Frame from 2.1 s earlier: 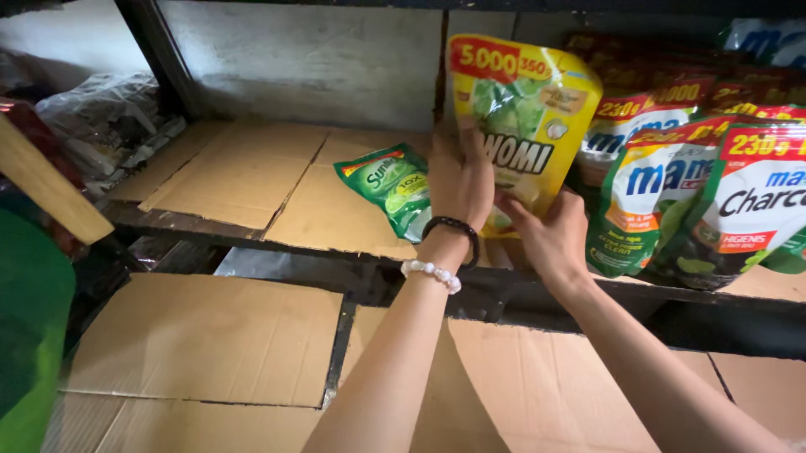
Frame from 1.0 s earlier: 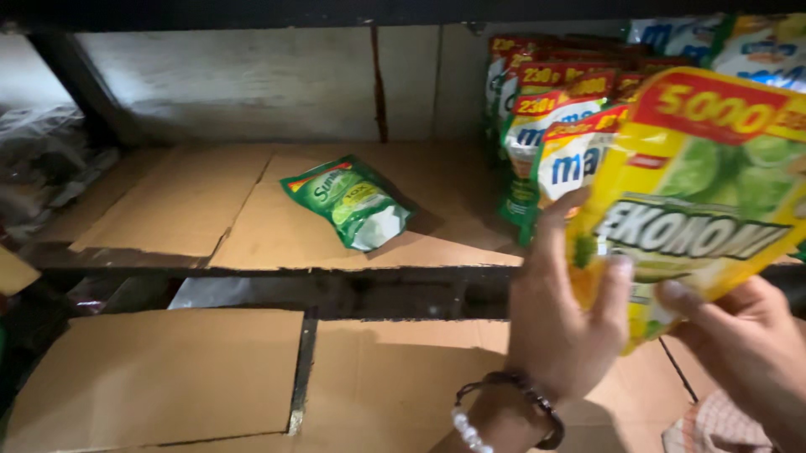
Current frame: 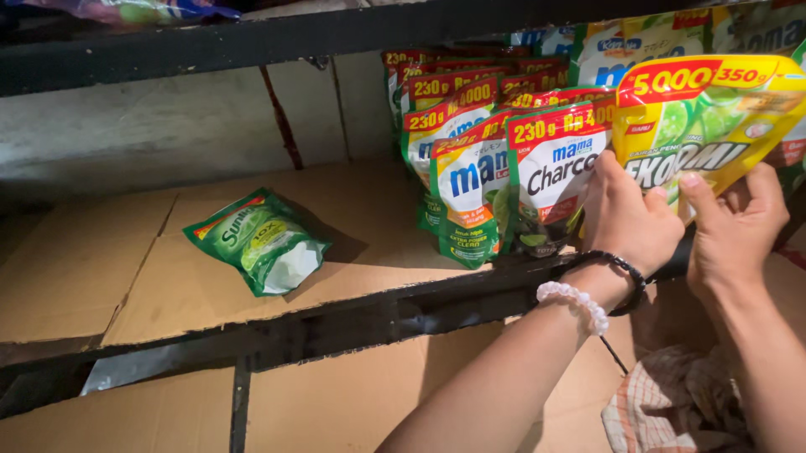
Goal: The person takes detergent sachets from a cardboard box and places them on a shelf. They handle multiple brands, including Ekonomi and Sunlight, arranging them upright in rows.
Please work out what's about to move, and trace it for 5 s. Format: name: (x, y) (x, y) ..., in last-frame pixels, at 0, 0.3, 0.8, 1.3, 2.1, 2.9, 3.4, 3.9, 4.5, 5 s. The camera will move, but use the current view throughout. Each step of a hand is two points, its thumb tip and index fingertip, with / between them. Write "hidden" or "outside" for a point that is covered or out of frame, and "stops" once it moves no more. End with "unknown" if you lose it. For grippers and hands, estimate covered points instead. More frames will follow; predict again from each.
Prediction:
yellow Ekonomi pouch: (693, 148) (673, 140) (670, 138) (678, 134) (674, 137) (601, 212) stops
green Sunlight sachet: (257, 242) (257, 242) (257, 242) (257, 242) (257, 242) (257, 242) (257, 242) (257, 235) (270, 229) (294, 149)
left hand: (660, 190)/(621, 162) (659, 198)/(601, 152) (674, 185)/(598, 140) (690, 209)/(605, 146) (672, 230)/(605, 163) (573, 250)/(559, 217) (312, 233)/(314, 225) (235, 237)/(190, 251) (253, 243)/(248, 234) (271, 205)/(261, 183)
right hand: (684, 177)/(719, 153) (685, 178)/(729, 175) (669, 193)/(702, 169) (608, 247)/(680, 191) (611, 246)/(697, 193) (538, 289)/(575, 230) (340, 282)/(313, 235) (281, 222)/(294, 220) (277, 235)/(292, 223) (326, 212)/(336, 173)

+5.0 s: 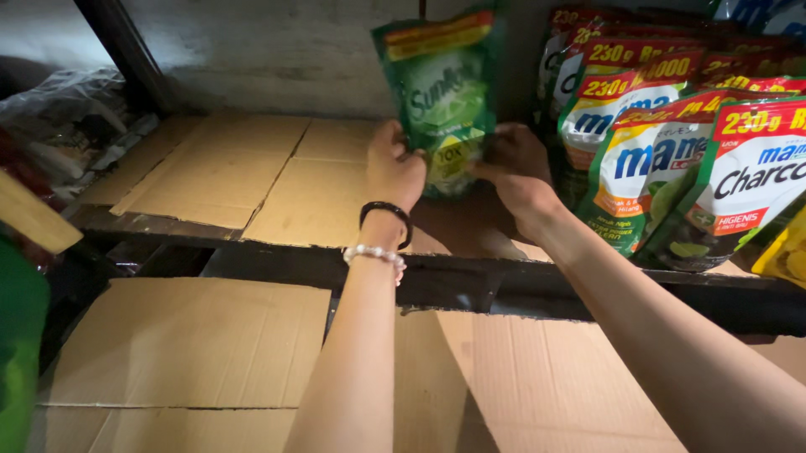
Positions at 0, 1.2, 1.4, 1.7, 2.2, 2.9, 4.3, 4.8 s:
green Sunlight sachet: (441, 103) (498, 85) (504, 78) (511, 64) (514, 50) (517, 60) (566, 141) (566, 141)
left hand: (417, 151)/(414, 127) (478, 145)/(447, 115) (481, 142)/(460, 130) (491, 130)/(465, 113) (496, 117)/(468, 89) (489, 132)/(477, 135) (476, 269)/(498, 247) (473, 305)/(496, 250)
right hand: (473, 170)/(491, 133) (492, 152)/(510, 136) (494, 153)/(519, 121) (499, 146)/(525, 99) (498, 126)/(526, 90) (497, 144)/(496, 128) (520, 274)/(508, 251) (521, 280)/(508, 265)

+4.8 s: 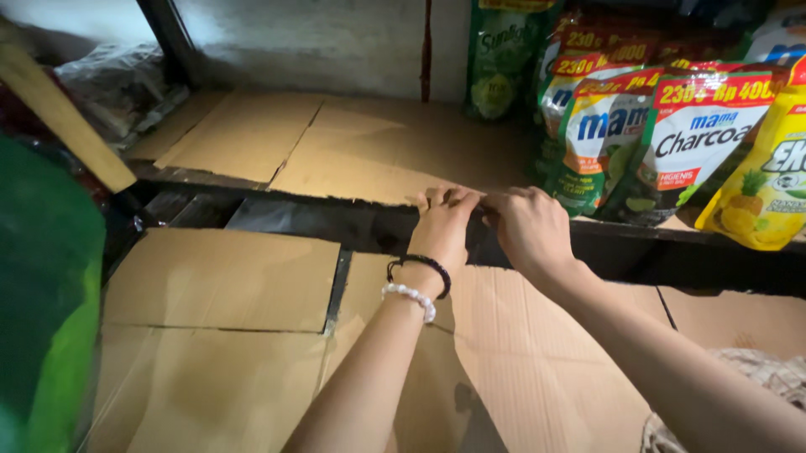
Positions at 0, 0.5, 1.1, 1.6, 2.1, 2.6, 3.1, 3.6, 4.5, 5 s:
left hand: (456, 243)/(477, 196) (458, 243)/(481, 197) (471, 303)/(464, 238) outside/(312, 420) outside outside outside outside outside outside
right hand: (495, 217)/(485, 205) (498, 224)/(487, 203) (473, 288)/(485, 207) (321, 445)/(320, 394) outside outside outside outside outside outside

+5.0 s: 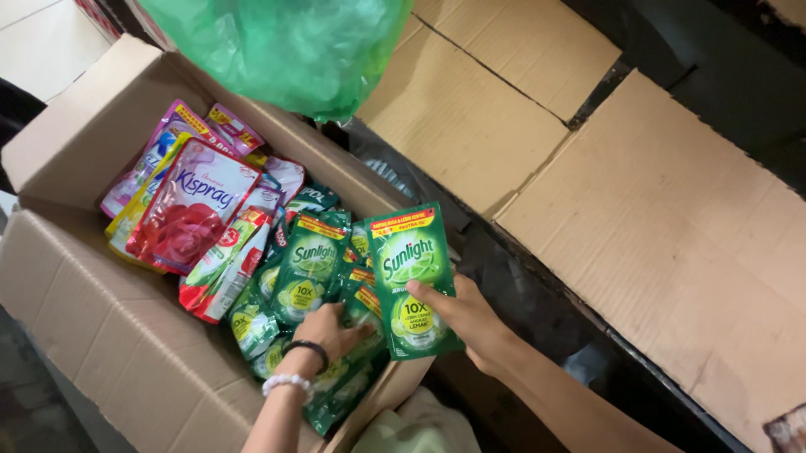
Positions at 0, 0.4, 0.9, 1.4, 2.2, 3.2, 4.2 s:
green Sunlight sachet: (414, 281) (427, 270) (465, 223) (560, 222) (761, 213) (761, 200) (773, 199)
green Sunlight sachet: (349, 349) (321, 318) (418, 245) (523, 214) (715, 180) (742, 163) (755, 161)
left hand: (369, 332)/(343, 318) (309, 277)/(322, 279) (410, 185)/(431, 200) (523, 178)/(527, 189) (726, 163)/(708, 168) (743, 152)/(724, 153) (742, 145)/(727, 150)
right hand: (412, 287)/(406, 288) (430, 274)/(417, 277) (480, 219)/(456, 219) (585, 216)/(555, 214) (795, 211)/(752, 203) (786, 192)/(746, 194) (787, 187)/(752, 202)

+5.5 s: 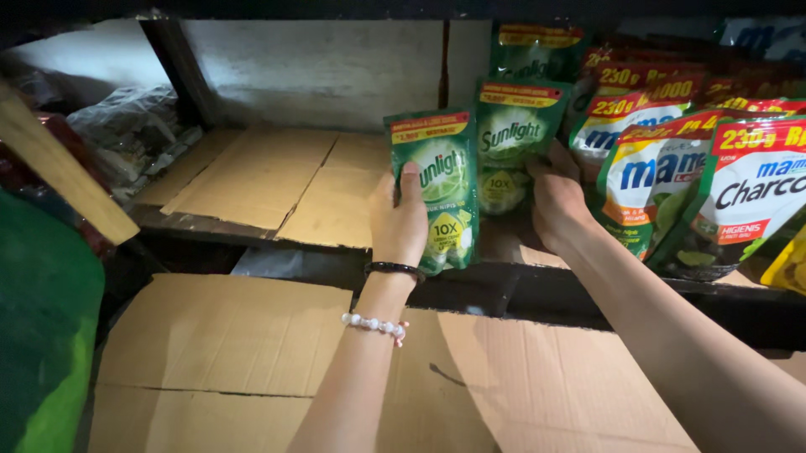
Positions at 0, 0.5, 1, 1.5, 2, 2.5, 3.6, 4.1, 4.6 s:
green Sunlight sachet: (514, 146) (509, 142) (513, 127) (528, 105) (530, 101) (533, 65) stops
green Sunlight sachet: (436, 191) (446, 195) (448, 184) (466, 169) (466, 156) (509, 141) (529, 128) (531, 123) (526, 134)
left hand: (411, 166)/(422, 176) (423, 164)/(432, 183) (421, 154)/(432, 168) (436, 135)/(446, 150) (436, 124)/(442, 140) (488, 119)/(484, 134) (499, 171)/(487, 156) (505, 170)/(485, 153) (515, 200)/(494, 178)
right hand: (528, 159)/(528, 132) (514, 206)/(536, 162) (519, 165)/(524, 158) (510, 177)/(519, 160) (521, 173)/(525, 171) (517, 192)/(538, 170) (506, 197)/(517, 176) (508, 207)/(515, 172) (502, 224)/(516, 187)

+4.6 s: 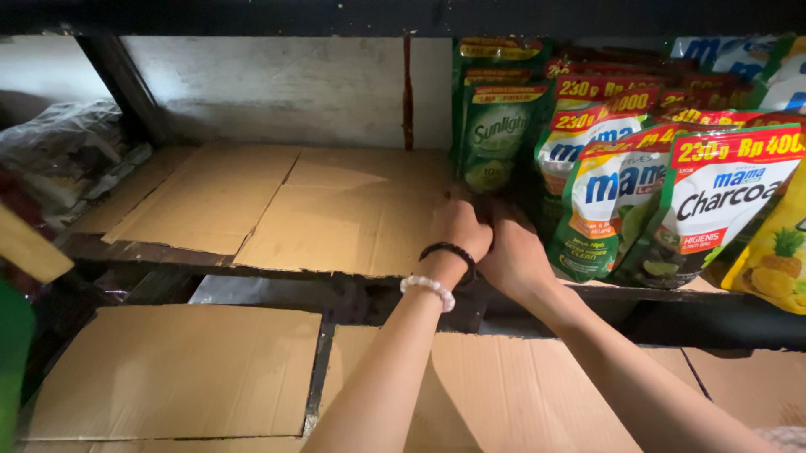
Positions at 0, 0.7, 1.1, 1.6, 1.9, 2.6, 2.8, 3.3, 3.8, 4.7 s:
left hand: (484, 217)/(463, 194) (455, 316)/(454, 280) (453, 352)/(459, 278) (450, 361)/(456, 279) (465, 362)/(455, 279) (482, 378)/(453, 280) (482, 371)/(447, 288) outside/(365, 432) outside outside
right hand: (470, 243)/(484, 205) (481, 348)/(466, 265) (470, 375)/(471, 281) (460, 390)/(466, 283) (455, 395)/(464, 286) (461, 404)/(462, 290) (471, 401)/(458, 290) outside/(380, 412) outside outside

